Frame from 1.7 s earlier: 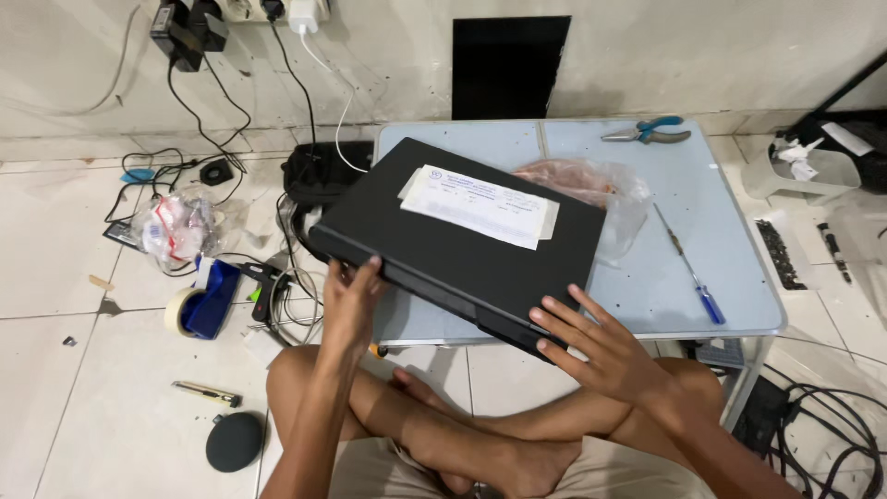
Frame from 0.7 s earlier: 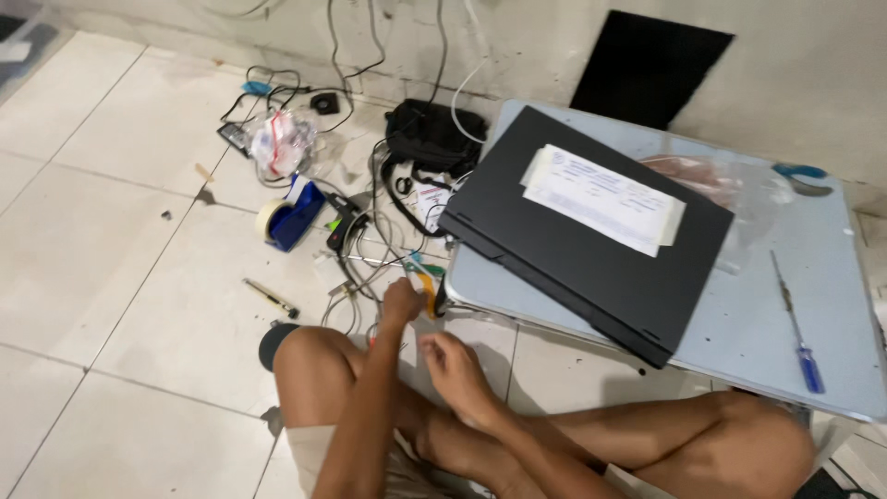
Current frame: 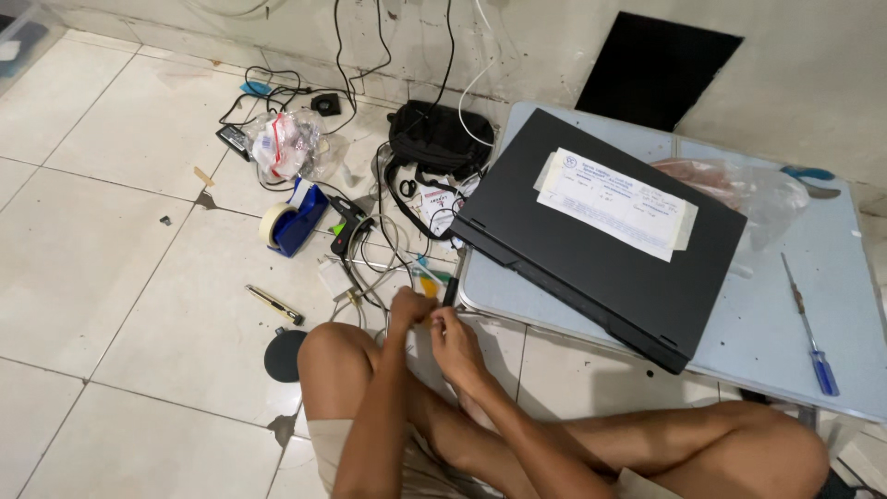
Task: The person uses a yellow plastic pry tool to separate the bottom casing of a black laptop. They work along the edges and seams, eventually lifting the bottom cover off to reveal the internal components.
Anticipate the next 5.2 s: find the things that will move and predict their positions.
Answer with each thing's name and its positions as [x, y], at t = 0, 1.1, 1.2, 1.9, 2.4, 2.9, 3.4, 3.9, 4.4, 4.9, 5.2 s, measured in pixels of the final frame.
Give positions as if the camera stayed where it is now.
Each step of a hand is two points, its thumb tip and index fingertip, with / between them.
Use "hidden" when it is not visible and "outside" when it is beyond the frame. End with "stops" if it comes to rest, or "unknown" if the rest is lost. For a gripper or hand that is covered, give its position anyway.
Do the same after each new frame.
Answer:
black laptop: [600, 236] [603, 235] [597, 234] [705, 197] [736, 167] [744, 169] [758, 193] stops
yellow plastic pry tool: [430, 287] [751, 325] [751, 322] outside outside outside outside outside outside [862, 28] [872, 4]
left hand: [437, 299]/[423, 304] [472, 203]/[463, 202] [468, 204]/[460, 200] [571, 113]/[545, 120] [607, 97]/[581, 65] [635, 72]/[601, 63] [651, 100]/[614, 55] [646, 110]/[587, 85] [648, 112]/[580, 90] [650, 115]/[622, 99] [648, 122]/[592, 87]
right hand: [436, 321]/[432, 317] [740, 314]/[724, 306] [735, 312]/[716, 309] outside outside outside outside outside [811, 72]/[805, 57] [804, 66]/[789, 93] [790, 71]/[782, 73]

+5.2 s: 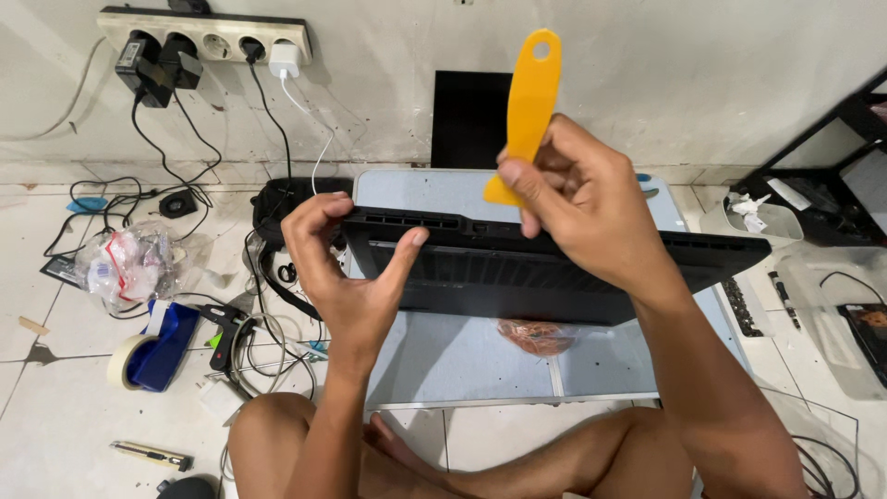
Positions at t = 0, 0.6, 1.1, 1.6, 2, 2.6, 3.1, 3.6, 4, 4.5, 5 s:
black laptop: [527, 269] [520, 279] [515, 279] [520, 276] [521, 279] [532, 261] [534, 257] [513, 226] [539, 237] [570, 254] [584, 245]
yellow plastic pry tool: [528, 119] [339, 120] [354, 120] [358, 118] [362, 111] [807, 207] [847, 227] [655, 266] [675, 272] [795, 293] [780, 289]
left hand: [417, 224]/[347, 208] [412, 236]/[344, 228] [416, 228]/[343, 224] [412, 225]/[343, 227] [411, 226]/[345, 231] [387, 219]/[354, 236] [374, 218]/[344, 234] [683, 262]/[527, 204] [808, 364]/[659, 273] [828, 395]/[741, 287] [590, 250]/[494, 221]
right hand: [503, 170]/[504, 168] [345, 182]/[376, 203] [355, 174]/[379, 194] [352, 179]/[372, 193] [358, 182]/[379, 189] [801, 198]/[785, 216] [817, 226]/[792, 246] [659, 258]/[647, 263] [640, 262]/[636, 253] [694, 283]/[689, 269] [733, 286]/[721, 259]

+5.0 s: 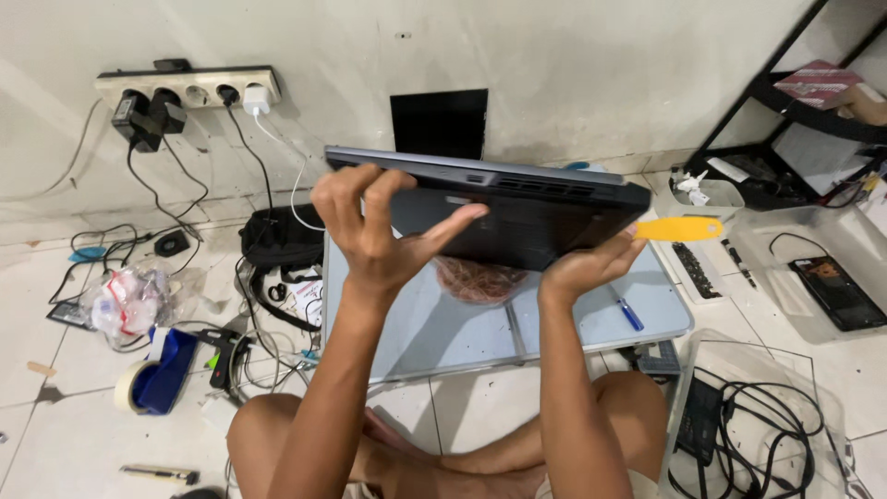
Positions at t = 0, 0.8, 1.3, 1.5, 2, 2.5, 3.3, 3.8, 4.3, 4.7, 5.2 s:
black laptop: [499, 208] [517, 198] [525, 179] [524, 180] [508, 187] [501, 185] [500, 175] [497, 177] [497, 175] [512, 167] [516, 169]
yellow plastic pry tool: [671, 229] [675, 220] [785, 165] [683, 44] [480, 67] [453, 79] [485, 64] [477, 72] [458, 73] [508, 64] [580, 62]
left hand: [485, 200]/[404, 182] [517, 192]/[441, 151] [522, 167]/[447, 125] [526, 168]/[455, 123] [512, 166]/[444, 116] [507, 150]/[447, 105] [513, 150]/[454, 104] [504, 150]/[443, 108] [500, 126]/[438, 109] [516, 153]/[444, 109] [552, 158]/[467, 131]
right hand: [634, 232]/[626, 214] [641, 221]/[650, 198] [752, 165]/[772, 140] [686, 42]/[693, 55] [481, 99]/[522, 113] [464, 109]/[502, 113] [486, 95]/[512, 108] [476, 106]/[506, 113] [465, 106]/[497, 107] [515, 110]/[533, 105] [567, 90]/[626, 106]

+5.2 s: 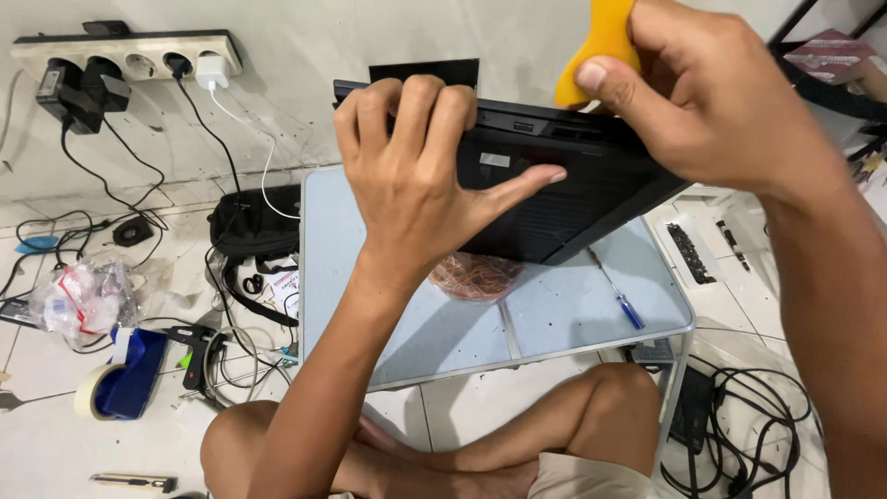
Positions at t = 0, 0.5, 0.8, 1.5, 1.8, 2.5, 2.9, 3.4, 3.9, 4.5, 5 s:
yellow plastic pry tool: [604, 35] [587, 43] [582, 37] [590, 39] [588, 40] [569, 42] [567, 42] [558, 38] [544, 39] [543, 39] [555, 39]
left hand: [569, 161]/[463, 124] [500, 116]/[465, 124] [521, 136]/[461, 118] [566, 146]/[467, 117] [568, 147]/[465, 119] [562, 150]/[462, 124] [562, 151]/[459, 123] [562, 143]/[459, 113] [563, 134]/[466, 104] [570, 141]/[464, 103] [575, 136]/[472, 96]
right hand: [585, 70]/[660, 93] [574, 76]/[634, 99] [569, 68]/[623, 90] [578, 69]/[636, 91] [572, 65]/[633, 93] [563, 71]/[591, 102] [562, 74]/[597, 103] [555, 61]/[611, 84] [539, 63]/[537, 88] [542, 78]/[598, 90] [557, 80]/[606, 86]

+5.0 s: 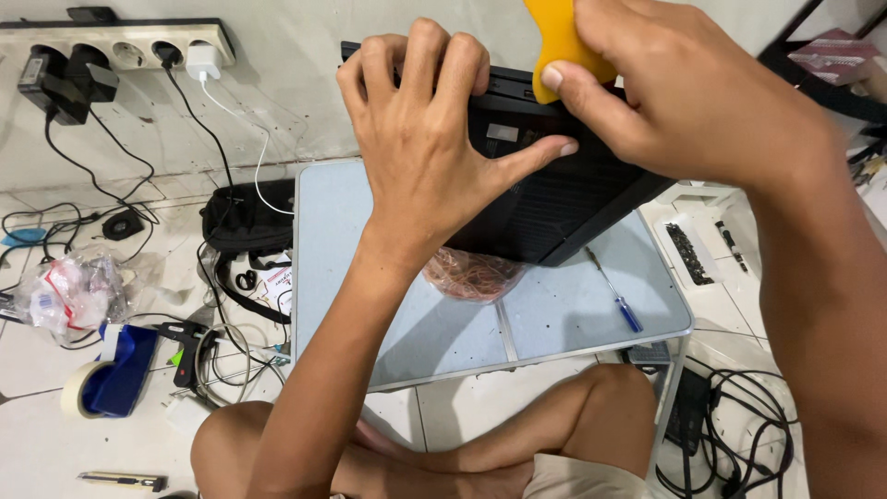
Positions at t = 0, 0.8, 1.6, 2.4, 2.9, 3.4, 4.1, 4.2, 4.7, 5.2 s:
black laptop: [531, 164] [522, 162] [516, 159] [546, 158] [543, 156] [552, 163] [537, 162] [538, 163] [539, 172] [519, 208]
yellow plastic pry tool: [559, 33] [473, 37] [476, 101] [603, 32] [593, 34] [597, 35] [579, 32] [579, 33] [760, 41] [842, 147]
left hand: [579, 137]/[471, 92] [562, 126]/[471, 81] [566, 119]/[479, 75] [536, 93]/[500, 95] [574, 146]/[485, 90] [591, 145]/[491, 109] [572, 148]/[469, 106] [575, 146]/[472, 107] [569, 166]/[465, 127] [547, 234]/[440, 199]
right hand: [560, 77]/[611, 83] [542, 95]/[576, 91] [578, 80]/[563, 92] [589, 60]/[624, 85] [582, 58]/[605, 93] [583, 67]/[628, 95] [568, 69]/[629, 82] [570, 68]/[631, 82] [749, 46]/[720, 71] [762, 174]/[731, 176]

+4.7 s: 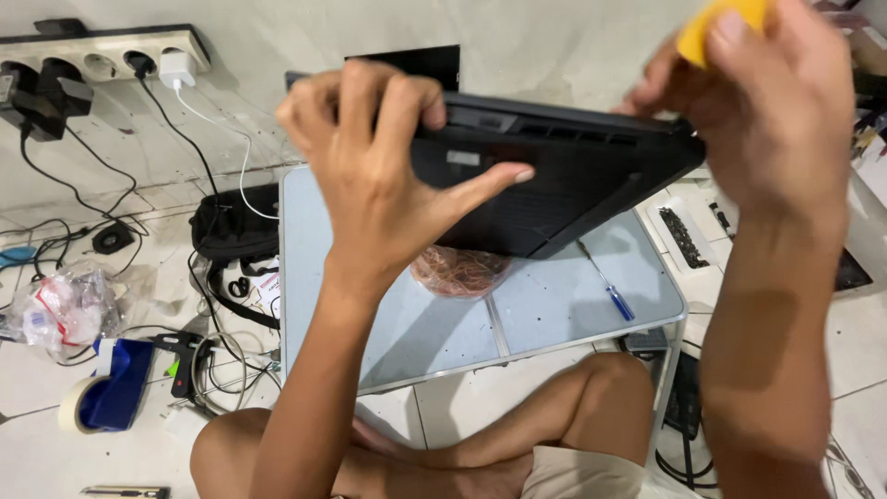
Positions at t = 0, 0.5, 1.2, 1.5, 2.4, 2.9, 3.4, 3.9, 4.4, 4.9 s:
black laptop: [506, 169] [488, 207] [476, 267] [471, 274] [461, 285] [458, 283] [455, 276] [453, 217] [451, 193] [457, 180]
yellow plastic pry tool: [721, 24] [810, 129] [825, 217] [811, 187] [478, 226] [577, 116] [748, 180] [769, 93] [411, 61] [423, 51]
left hand: [533, 163]/[426, 129] [516, 233]/[404, 203] [518, 297]/[417, 281] [511, 301]/[412, 287] [504, 318]/[410, 308] [504, 316]/[409, 306] [487, 303]/[387, 291] [473, 235]/[366, 213] [486, 195]/[379, 167] [491, 176]/[395, 138]
right hand: [709, 29]/[684, 56] [731, 159]/[702, 163] [742, 226]/[710, 219] [700, 220]/[678, 213] [510, 291]/[496, 284] [572, 222]/[557, 220] [679, 262]/[653, 259] [659, 189]/[637, 174] [457, 124]/[498, 140] [461, 108]/[511, 118]

